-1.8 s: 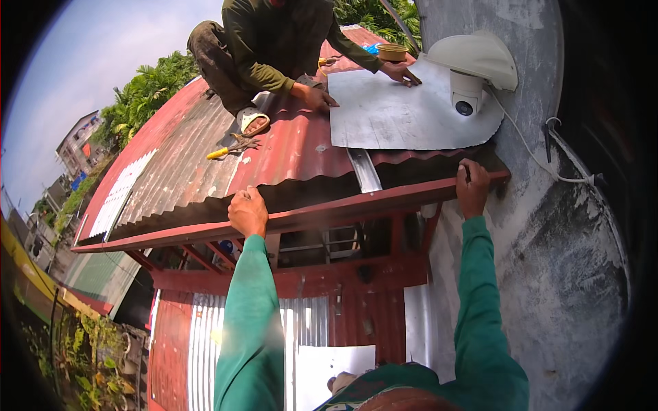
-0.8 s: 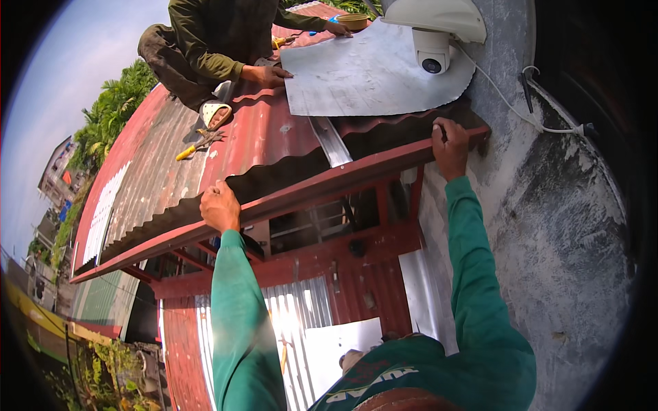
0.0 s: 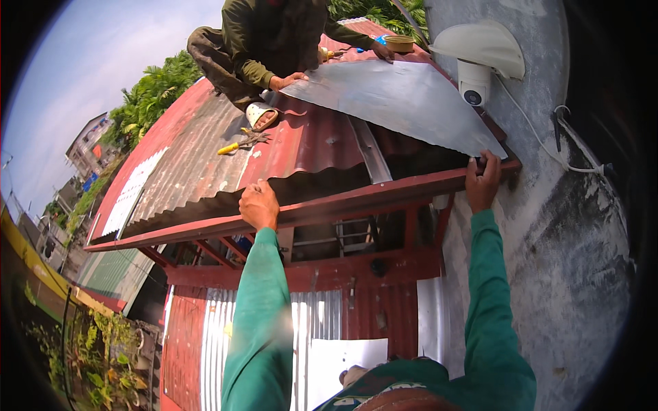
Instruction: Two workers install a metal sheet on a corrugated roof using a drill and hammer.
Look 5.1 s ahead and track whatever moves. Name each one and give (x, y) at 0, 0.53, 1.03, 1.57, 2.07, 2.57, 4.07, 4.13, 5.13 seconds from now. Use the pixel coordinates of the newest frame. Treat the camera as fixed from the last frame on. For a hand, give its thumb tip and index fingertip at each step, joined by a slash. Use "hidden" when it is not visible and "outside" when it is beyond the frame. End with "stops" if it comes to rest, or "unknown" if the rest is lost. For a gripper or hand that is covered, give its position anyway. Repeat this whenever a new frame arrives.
flat silver metal sheet: (403, 101) (403, 101) (403, 101) (403, 101) (365, 210) (353, 217) (337, 228) (336, 230) (357, 212)
left hand: (262, 179)/(261, 192) (259, 179)/(259, 194) (256, 180)/(257, 195) (262, 185)/(256, 188) (261, 235)/(252, 225) (330, 397)/(329, 395) (314, 396)/(314, 396) (314, 393)/(314, 393) (318, 388)/(320, 394)
right hand: (474, 158)/(481, 149) (385, 312)/(388, 302) (407, 318)/(406, 310) (459, 295)/(426, 292) (433, 294)/(421, 277) (433, 301)/(426, 285) (415, 323)/(426, 304) (413, 326)/(424, 307) (440, 293)/(431, 287)

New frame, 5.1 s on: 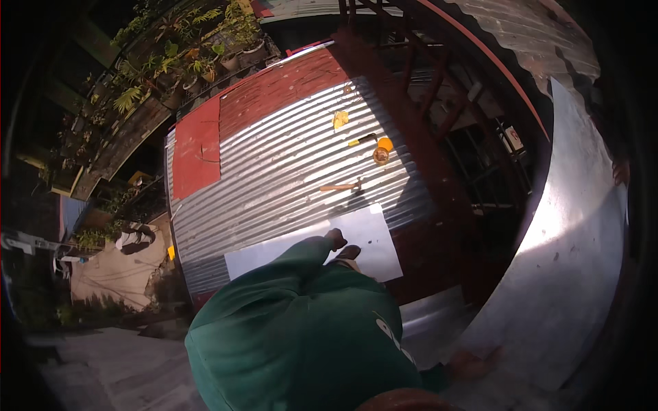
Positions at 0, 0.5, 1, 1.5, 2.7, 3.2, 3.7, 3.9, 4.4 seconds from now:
flat silver metal sheet: (560, 262) (561, 230) (552, 218) (555, 217) (553, 199) (564, 245) (567, 248) stops
left hand: (344, 242)/(339, 247) (326, 254)/(323, 257) (309, 267)/(309, 272) (322, 256)/(320, 261) (316, 262)/(315, 267) (309, 270)/(306, 269) (325, 247)/(331, 246) (346, 244)/(345, 242) (339, 242)/(335, 242)
right hand: (498, 354)/(496, 339) (491, 322)/(483, 309) (489, 306)/(483, 292) (490, 301)/(483, 289) (492, 289)/(487, 271) (479, 287)/(469, 272) (468, 286)/(465, 274) stops

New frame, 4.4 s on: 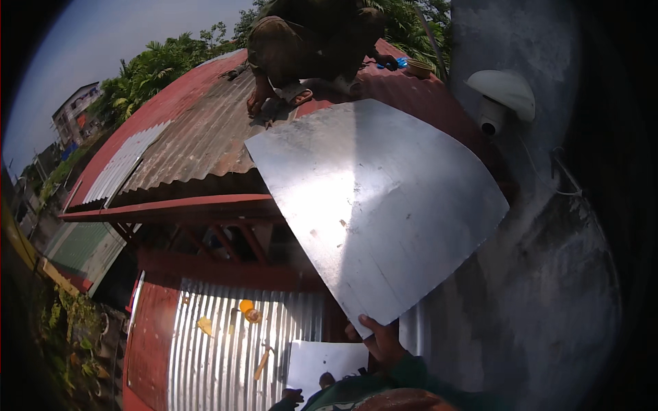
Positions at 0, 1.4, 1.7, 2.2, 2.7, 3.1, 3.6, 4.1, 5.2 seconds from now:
yellow electric drill: (234, 73) (234, 73) (234, 73) (234, 73) (234, 73) (234, 73) (207, 131) (223, 133) (160, 168)
left hand: (306, 391)/(304, 394) (302, 387)/(309, 385) (302, 389)/(305, 389) (234, 297)/(228, 295) (198, 215)/(192, 213) (192, 170)/(189, 174) (207, 128)/(195, 134) (226, 147)/(216, 144) (155, 205)/(169, 210)
right hand: (362, 318)/(355, 312) (355, 318)/(346, 321) (363, 315)/(351, 317) (371, 315)/(358, 314) (382, 310)/(368, 309) (388, 312)/(370, 314) (393, 320)/(378, 320) (396, 318)/(383, 319) (388, 319)/(380, 325)

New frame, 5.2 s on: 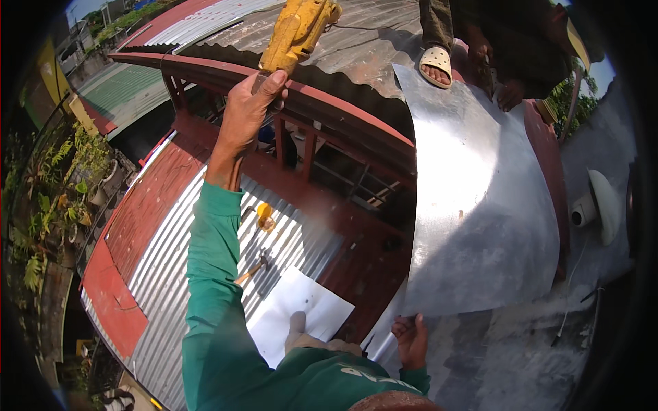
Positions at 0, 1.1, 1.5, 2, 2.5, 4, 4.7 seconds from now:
yellow electric drill: (296, 33) (138, 339) (139, 354) (170, 302) (203, 296) (112, 249) outside
drill power cord with plug: hidden (254, 137) (244, 169) (240, 337) (240, 359) (318, 138) (315, 99)
left hand: (282, 70)/(286, 85) (165, 387)/(176, 373) (172, 392)/(179, 383) (194, 338)/(207, 327) (205, 339)/(216, 329) (143, 315)/(145, 306) (250, 15)/(238, 14)
right hand: (422, 316)/(411, 316) (215, 191)/(212, 197) (227, 160)/(217, 168) (241, 367)/(245, 360) (254, 373)/(245, 361) (329, 104)/(313, 97) (319, 63)/(308, 66)

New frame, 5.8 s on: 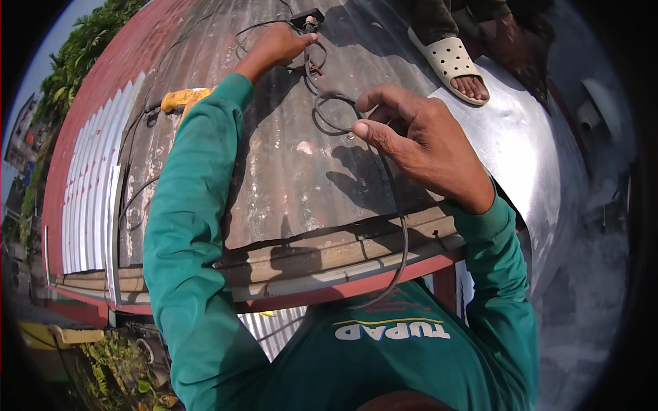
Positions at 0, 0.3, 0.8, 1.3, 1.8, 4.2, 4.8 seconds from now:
yellow electric drill: (185, 101) (185, 101) (185, 101) (185, 101) (185, 101) hidden outside
drill power cord with plug: (344, 113) (348, 112) (347, 84) (359, 79) (360, 85) hidden (359, 314)
black extension socket: (307, 18) (307, 18) (303, 20) (317, 23) (295, 9) (316, 68) (316, 68)
left hand: (311, 42)/(283, 49) (328, 48)/(321, 58) (287, 29)/(286, 29) (311, 25)/(303, 24) outside/(314, 8) unknown
right hand: (360, 129)/(369, 119) (338, 34)/(341, 40) (325, 32)/(337, 33) (337, 19)/(348, 31) (348, 5)/(354, 15) unknown

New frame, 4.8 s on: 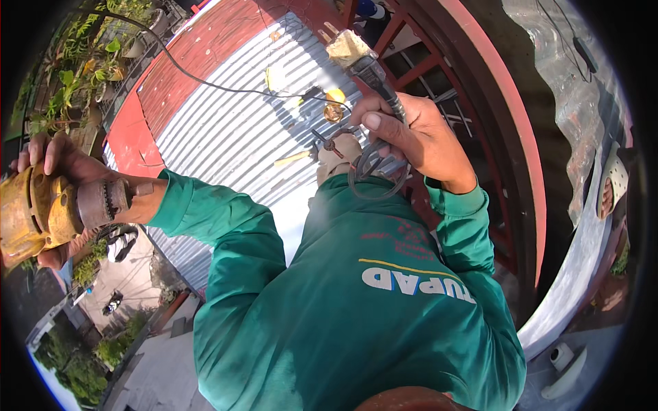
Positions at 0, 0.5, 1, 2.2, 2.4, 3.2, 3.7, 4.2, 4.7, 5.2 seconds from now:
yellow electric drill: (41, 211) (206, 132) (278, 126) (327, 104) (333, 100) (326, 110) (322, 147) (313, 141) (317, 148) (340, 129)
drill power cord with plug: (382, 139) (402, 135) (380, 146) (421, 140) (422, 120) (382, 101) (361, 126) (381, 106) (361, 119) (361, 119)
left hand: (49, 276)/(13, 191) (192, 152)/(207, 125) (276, 132)/(286, 130) (334, 109)/(338, 112) (341, 101)/(342, 107) (332, 115)/(328, 121) (318, 146)/(320, 152) (310, 143)/(308, 147) (318, 148)/(310, 153) (346, 150)/(328, 143)
right hand: (372, 115)/(363, 120) (402, 122)/(397, 123) (380, 137)/(377, 142) (407, 127)/(410, 135) (413, 106)/(415, 114) (378, 94)/(378, 100) (360, 115)/(361, 122) (374, 100)/(376, 101) (343, 118)/(342, 115) (358, 129)/(353, 145)

